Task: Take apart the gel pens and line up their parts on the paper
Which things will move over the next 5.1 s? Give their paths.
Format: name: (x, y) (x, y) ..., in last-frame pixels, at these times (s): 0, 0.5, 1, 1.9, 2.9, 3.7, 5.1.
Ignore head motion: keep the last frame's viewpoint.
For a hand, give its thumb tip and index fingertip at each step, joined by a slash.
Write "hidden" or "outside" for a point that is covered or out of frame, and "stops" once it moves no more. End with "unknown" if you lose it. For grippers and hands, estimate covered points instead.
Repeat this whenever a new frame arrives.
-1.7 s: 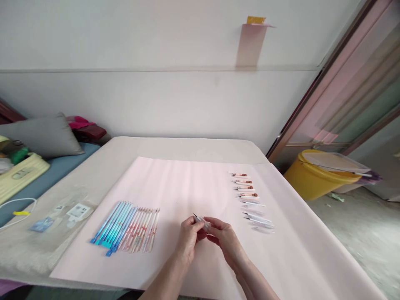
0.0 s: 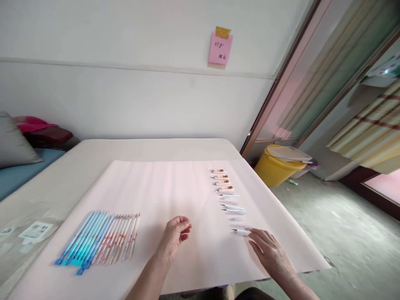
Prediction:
pink and white gel pen: (134, 236) (134, 236) (135, 234) (136, 231) (176, 214) stops
left hand: (189, 221)/(189, 222) (180, 216)/(180, 216) (138, 221)/(140, 215) (146, 220)/(149, 221) (177, 210)/(175, 211) (175, 210)/(174, 205) (171, 207)/(168, 203)
right hand: (252, 240)/(247, 236) (187, 224)/(181, 225) (189, 220)/(187, 223) (187, 223)/(185, 229) (179, 223)/(184, 232) (181, 222)/(185, 233) (182, 220)/(183, 228)

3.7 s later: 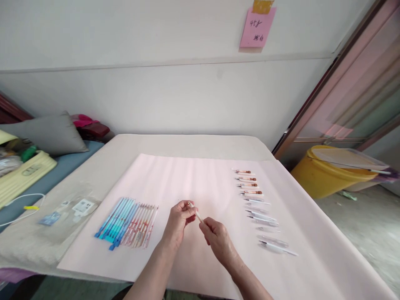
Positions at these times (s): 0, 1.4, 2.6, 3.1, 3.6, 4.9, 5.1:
left hand: (196, 208)/(194, 203) (192, 205)/(189, 200) (184, 202)/(182, 202) (177, 199)/(175, 201) (200, 212)/(199, 216) (202, 214)/(202, 218) (198, 212)/(199, 217)
right hand: (202, 222)/(206, 234) (203, 220)/(203, 229) (203, 220)/(198, 219) (207, 218)/(202, 217) (206, 219)/(201, 217) (203, 217)/(198, 212) (201, 217)/(197, 213)

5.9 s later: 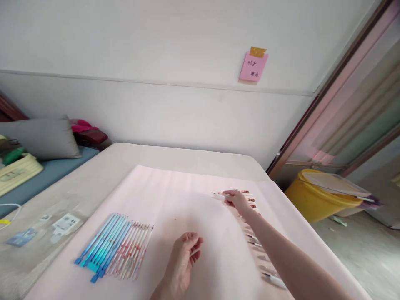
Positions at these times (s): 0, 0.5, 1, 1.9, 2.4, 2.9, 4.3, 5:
pink and white gel pen: (222, 197) (218, 187) (218, 188) (215, 188) (216, 185) stops
pink and white gel pen: (143, 253) (143, 253) (143, 253) (143, 253) (143, 253) (143, 253) (190, 240) (198, 237)
left hand: (197, 234)/(196, 239) (199, 233)/(198, 236) (194, 232)/(195, 233) (190, 231)/(190, 230) (192, 229)/(191, 230) (188, 228)/(188, 228) (190, 234)/(189, 230) (197, 228)/(196, 233)
right hand: (224, 196)/(223, 193) (219, 187)/(218, 185) (222, 186)/(221, 182) (221, 195)/(220, 194) (224, 189)/(222, 188) (210, 248)/(206, 246) (202, 251)/(198, 251) (202, 246)/(207, 261)

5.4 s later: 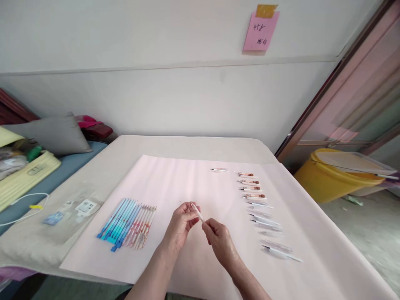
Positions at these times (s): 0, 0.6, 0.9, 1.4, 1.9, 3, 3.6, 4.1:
pink and white gel pen: (198, 213) (198, 214) (197, 214) (197, 214) (197, 214) (197, 216) (189, 210) (198, 216)
left hand: (197, 210)/(196, 207) (192, 206)/(190, 201) (192, 205)/(190, 202) (192, 206)/(191, 203) (193, 207)/(190, 202) (195, 209)/(195, 211) (179, 200)/(177, 202) (184, 202)/(183, 205)
right hand: (204, 224)/(209, 237) (204, 224)/(209, 236) (204, 224)/(209, 237) (205, 225)/(209, 236) (204, 225)/(208, 236) (204, 224)/(200, 227) (212, 220)/(207, 219) (212, 225)/(209, 221)

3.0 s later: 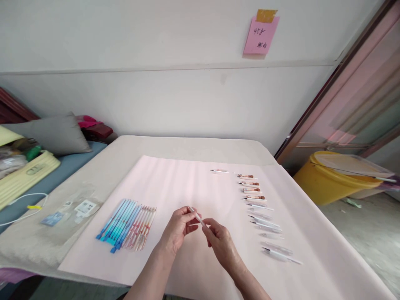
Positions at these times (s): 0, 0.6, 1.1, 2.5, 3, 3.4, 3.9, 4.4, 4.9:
pink and white gel pen: (198, 217) (189, 211) (198, 217) (208, 228) (201, 218) stops
left hand: (196, 210)/(195, 212) (179, 201)/(178, 203) (184, 203)/(183, 206) (214, 229)/(214, 230) (202, 217)/(203, 219) stops
right hand: (204, 225)/(200, 229) (213, 222)/(208, 220) (212, 226)/(209, 222) (208, 224)/(202, 225) (209, 219)/(205, 217) (208, 219)/(203, 217) (207, 219)/(202, 220) (207, 222)/(202, 221) (205, 222)/(201, 216)

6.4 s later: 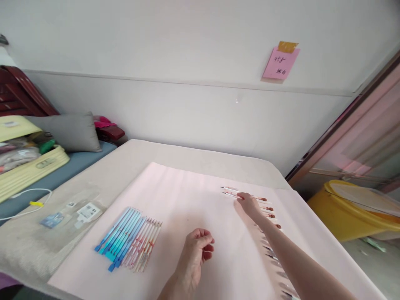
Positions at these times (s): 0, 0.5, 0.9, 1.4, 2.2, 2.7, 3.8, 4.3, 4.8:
pink and white gel pen: (152, 247) (152, 247) (160, 250) (172, 255) (182, 253) stops
pink and white gel pen: (147, 246) (147, 246) hidden hidden (212, 240) (207, 239) (211, 239) stops
left hand: (211, 237)/(211, 237) (206, 232)/(206, 233) (164, 227)/(164, 221) (172, 235)/(174, 232) (216, 235)/(214, 233) (212, 232)/(206, 244) (209, 232)/(204, 224) stops
right hand: (240, 200)/(237, 195) (220, 260)/(213, 255) (223, 269)/(218, 268) (221, 273)/(215, 272) (217, 250)/(217, 266) (217, 255)/(217, 264) (218, 252)/(221, 266) (217, 253)/(224, 269) (218, 253)/(224, 269)

